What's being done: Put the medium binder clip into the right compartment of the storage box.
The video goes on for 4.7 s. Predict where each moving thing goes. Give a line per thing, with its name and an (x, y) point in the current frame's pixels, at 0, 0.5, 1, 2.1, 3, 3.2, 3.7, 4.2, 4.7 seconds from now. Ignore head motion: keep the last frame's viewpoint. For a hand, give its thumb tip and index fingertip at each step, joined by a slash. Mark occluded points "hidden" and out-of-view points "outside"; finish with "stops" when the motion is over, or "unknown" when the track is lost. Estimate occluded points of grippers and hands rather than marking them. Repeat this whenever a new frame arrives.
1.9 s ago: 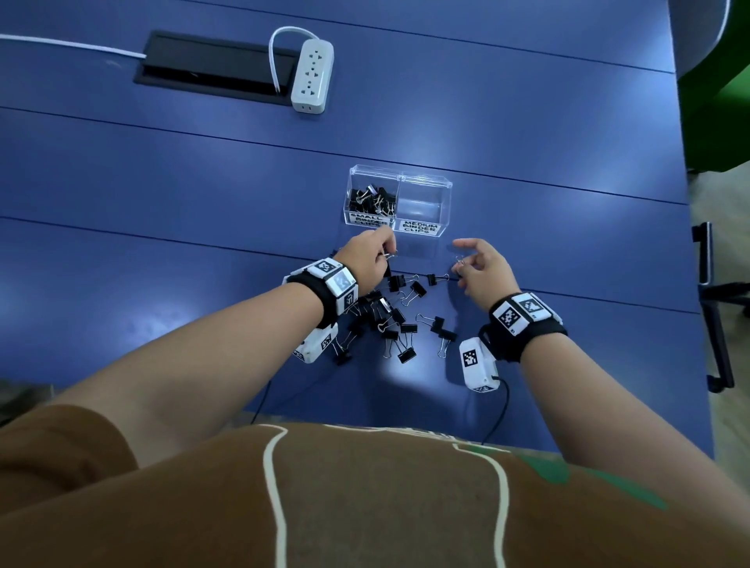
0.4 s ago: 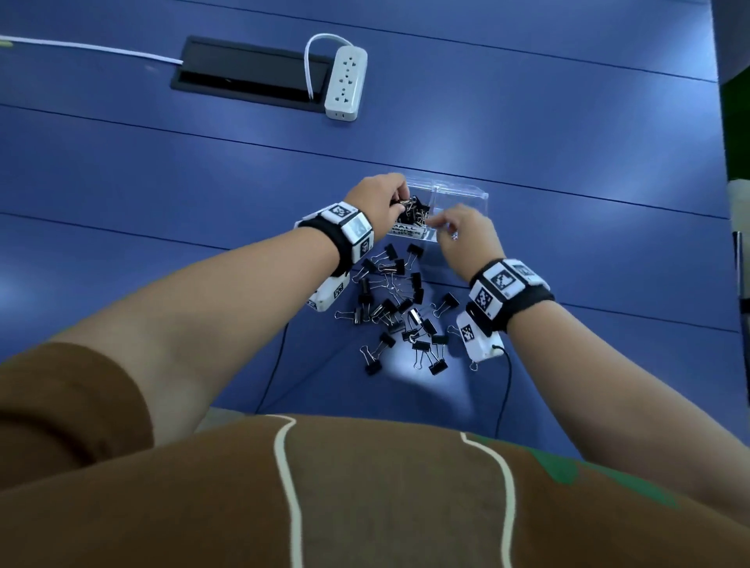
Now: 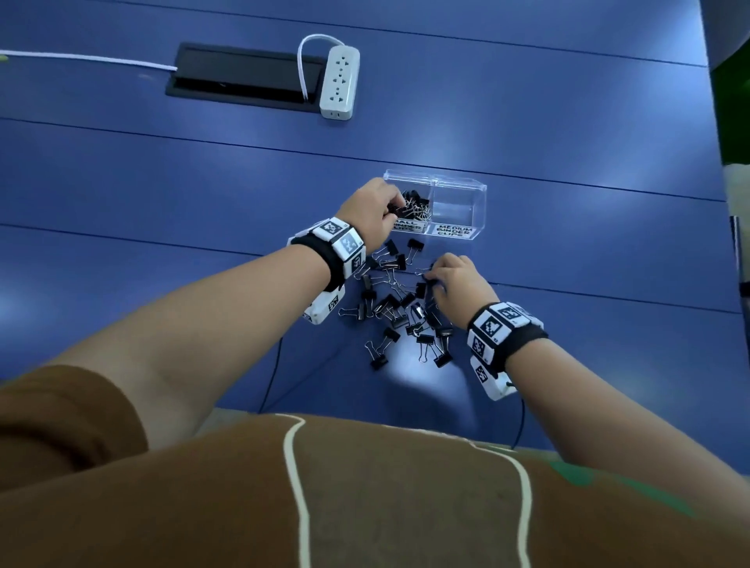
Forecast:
black binder clip: hidden hidden hidden (482, 326) (481, 231) (473, 193) (469, 213) stops
black binder clip: hidden hidden hidden hidden (423, 303) (423, 267) (445, 197) (437, 217) (437, 217)
left hand: (390, 214)/(398, 207) (366, 275)/(367, 258) (375, 309)/(392, 299) (421, 347)/(429, 328) (424, 309)/(427, 299) (426, 266)/(428, 263) (443, 197)/(452, 193) (431, 286)/(429, 275) (417, 283)/(415, 267)
right hand: (440, 280)/(425, 275) (413, 261)/(408, 253) (449, 316)/(428, 309) (482, 330)/(484, 311) (469, 238)/(475, 224) (465, 200)/(468, 188) (461, 279)/(444, 276) (468, 291)/(465, 283) (444, 279)/(442, 261)

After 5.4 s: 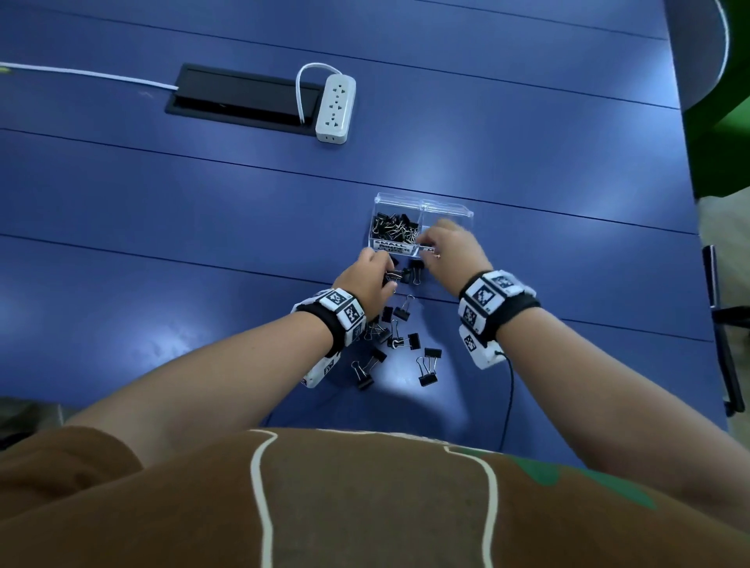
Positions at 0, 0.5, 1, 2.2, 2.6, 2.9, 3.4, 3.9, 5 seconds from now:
black binder clip: hidden hidden hidden (426, 275) (447, 299) (421, 310) (408, 317) (453, 232) hidden
black binder clip: hidden hidden hidden hidden hidden (391, 261) (391, 261) (391, 261) (376, 282)
black binder clip: hidden (359, 276) (360, 290) (442, 214) (449, 233) hidden hidden hidden hidden
left hand: (394, 281)/(389, 269) (363, 279)/(365, 266) (359, 297)/(362, 282) (452, 220)/(453, 214) (450, 233)/(461, 215) (384, 284)/(390, 283) (367, 315)/(367, 296) (373, 288)/(382, 266) (366, 288)/(370, 276)
right hand: (425, 246)/(420, 240) (413, 274)/(414, 264) (416, 269)/(399, 257) (439, 290)/(423, 265) (450, 305)/(446, 297) (423, 317)/(411, 299) (406, 325)/(404, 307) (448, 239)/(448, 223) (417, 350)/(407, 331)

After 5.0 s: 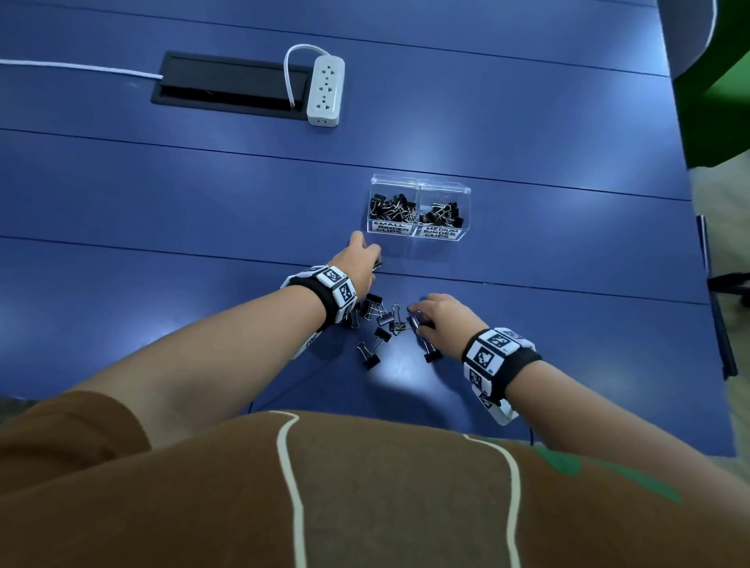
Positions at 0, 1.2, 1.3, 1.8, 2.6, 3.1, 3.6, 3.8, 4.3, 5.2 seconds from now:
black binder clip: (432, 355) (432, 355) (432, 355) (432, 355) (435, 339) (463, 225) hidden hidden hidden hidden
black binder clip: (438, 330) (438, 330) (438, 330) (455, 322) (441, 334) (463, 225) hidden hidden hidden hidden
black binder clip: (383, 334) (383, 334) (383, 334) (383, 334) (383, 334) (383, 334) (383, 334) (383, 334) (414, 327) (394, 294)
black binder clip: (376, 263) (442, 202) (451, 192) hidden hidden hidden hidden hidden hidden hidden
left hand: (367, 270)/(371, 258) (440, 210)/(451, 201) (448, 200)/(462, 193) (435, 237)/(446, 225) (402, 322)/(402, 314) (403, 285)/(410, 278) (423, 195)/(434, 199) (435, 205)/(450, 207) (428, 223)/(446, 205) (350, 323)/(350, 301)
right hand: (421, 327)/(410, 310) (465, 258)/(455, 255) (465, 293)/(448, 290) (458, 330)/(449, 320) (434, 344)/(439, 332) (458, 233)/(459, 223) (459, 249)/(441, 235) (417, 340)/(397, 335) (410, 336)/(414, 327) (388, 300)/(385, 291)

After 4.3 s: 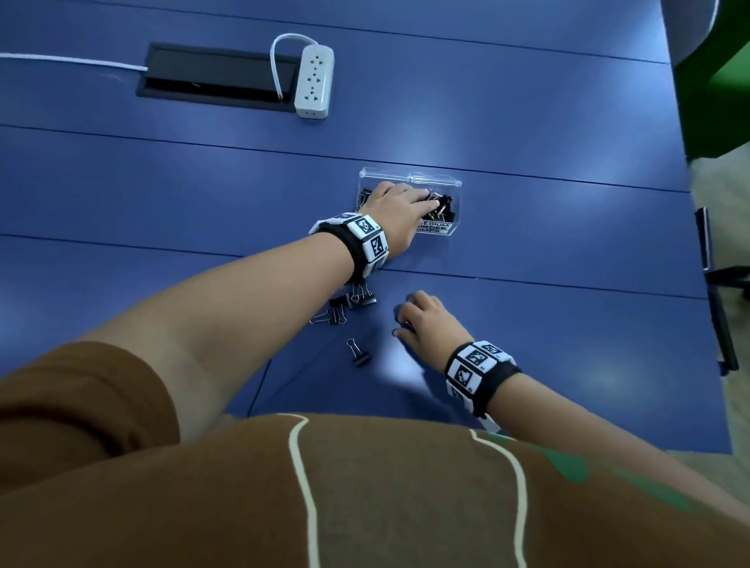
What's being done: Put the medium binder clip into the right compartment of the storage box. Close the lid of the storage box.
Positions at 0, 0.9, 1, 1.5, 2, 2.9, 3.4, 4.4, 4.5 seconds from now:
black binder clip: (361, 358) (361, 358) (361, 358) (361, 358) (362, 356) (386, 254) (444, 195) hidden hidden
black binder clip: (403, 323) (381, 291) (396, 266) (428, 205) hidden hidden hidden hidden hidden
black binder clip: (339, 305) (336, 306) (341, 302) (341, 302) (347, 298) (347, 298) (347, 298) (358, 309) (362, 308)
black binder clip: (356, 281) (356, 281) (356, 281) (356, 281) (375, 288) (423, 205) hidden hidden hidden
black binder clip: (354, 300) (354, 300) (354, 300) (354, 300) (354, 300) (354, 300) (372, 300) (420, 199) (423, 200)
left hand: (416, 217)/(435, 199) (338, 320)/(338, 297) (343, 314)/(344, 292) (344, 315)/(347, 298) (342, 355)/(362, 349) (377, 259)/(385, 246) (436, 192)/(443, 183) (353, 308)/(356, 299) (356, 305)/(358, 297)
right hand: (399, 332)/(403, 324) (376, 297)/(373, 287) (390, 270)/(387, 260) (421, 204)/(421, 196) (386, 290)/(373, 283) (431, 207)/(422, 208) (381, 328)/(369, 314) (432, 207)/(421, 210) (436, 207)/(423, 208)

